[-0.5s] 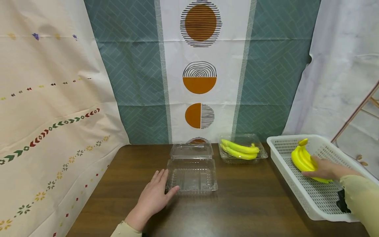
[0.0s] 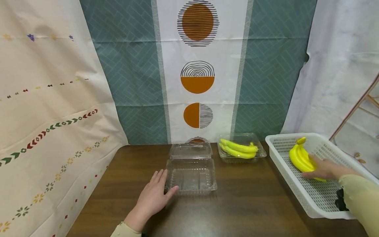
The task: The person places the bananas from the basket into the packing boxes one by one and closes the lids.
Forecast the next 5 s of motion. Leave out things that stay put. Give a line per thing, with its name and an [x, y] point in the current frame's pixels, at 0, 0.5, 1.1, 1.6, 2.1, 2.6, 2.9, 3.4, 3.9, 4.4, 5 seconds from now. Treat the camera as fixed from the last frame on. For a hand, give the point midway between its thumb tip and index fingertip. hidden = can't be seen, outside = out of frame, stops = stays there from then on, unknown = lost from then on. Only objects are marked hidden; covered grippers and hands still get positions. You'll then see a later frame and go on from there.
yellow banana bunch: hidden [303, 159] [302, 151] [299, 147] [288, 146] [275, 144] [268, 143] [249, 144] [228, 151] [212, 159] [198, 165]

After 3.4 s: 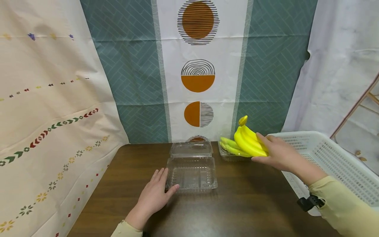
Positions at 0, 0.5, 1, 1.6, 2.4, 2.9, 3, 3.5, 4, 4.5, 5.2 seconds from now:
yellow banana bunch: [250, 143] [228, 150] [212, 158] [199, 163] [192, 168] [192, 170] [192, 171] [191, 174] [192, 174] [190, 173] [190, 171]
right hand: [253, 147] [231, 153] [215, 160] [202, 166] [195, 170] [195, 172] [195, 173] [194, 176] [196, 171] stops

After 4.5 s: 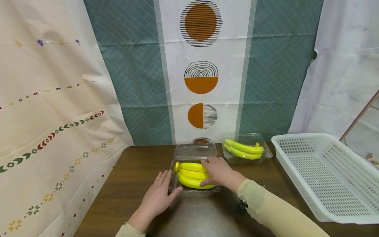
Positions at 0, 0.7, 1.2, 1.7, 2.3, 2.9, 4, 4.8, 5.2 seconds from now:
yellow banana bunch: [194, 175] [193, 173] [192, 167] stops
right hand: [199, 174] [200, 172] [199, 167] [199, 171] [202, 163] [206, 160] [207, 157] [208, 154] [208, 154]

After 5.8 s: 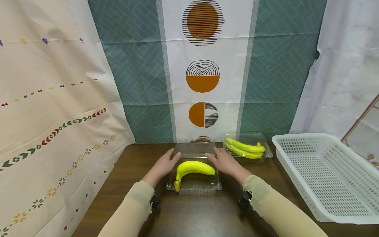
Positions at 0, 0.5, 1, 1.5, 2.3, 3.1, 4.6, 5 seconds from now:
left hand: [174, 152] [174, 151] [173, 149] [173, 149] [172, 147] [169, 140] [167, 146] [167, 152]
right hand: [209, 151] [209, 149] [210, 148] [209, 147] [210, 144] [211, 139] [215, 141] [215, 148]

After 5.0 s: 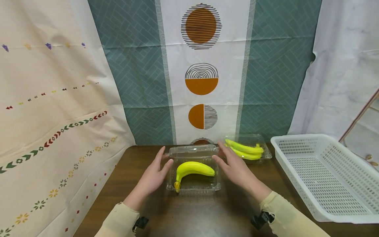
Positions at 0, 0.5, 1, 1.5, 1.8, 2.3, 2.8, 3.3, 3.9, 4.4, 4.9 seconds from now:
left hand: [167, 153] [168, 161] [170, 168] [171, 173] [171, 173] [168, 174] [167, 178] [168, 184] [167, 189] stops
right hand: [214, 148] [213, 158] [212, 164] [211, 168] [212, 170] [214, 172] [214, 174] [216, 179] [215, 187] [216, 190] [218, 193]

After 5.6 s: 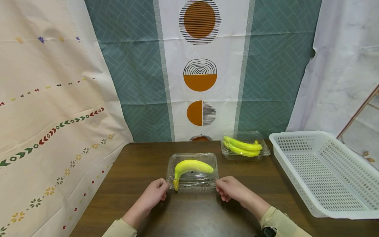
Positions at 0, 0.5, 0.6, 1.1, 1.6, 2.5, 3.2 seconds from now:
left hand: [166, 188] [166, 189] [166, 189] [166, 186] [166, 180] [171, 180] [173, 176]
right hand: [217, 191] [216, 191] [216, 190] [216, 187] [215, 183] [211, 180] [212, 173]

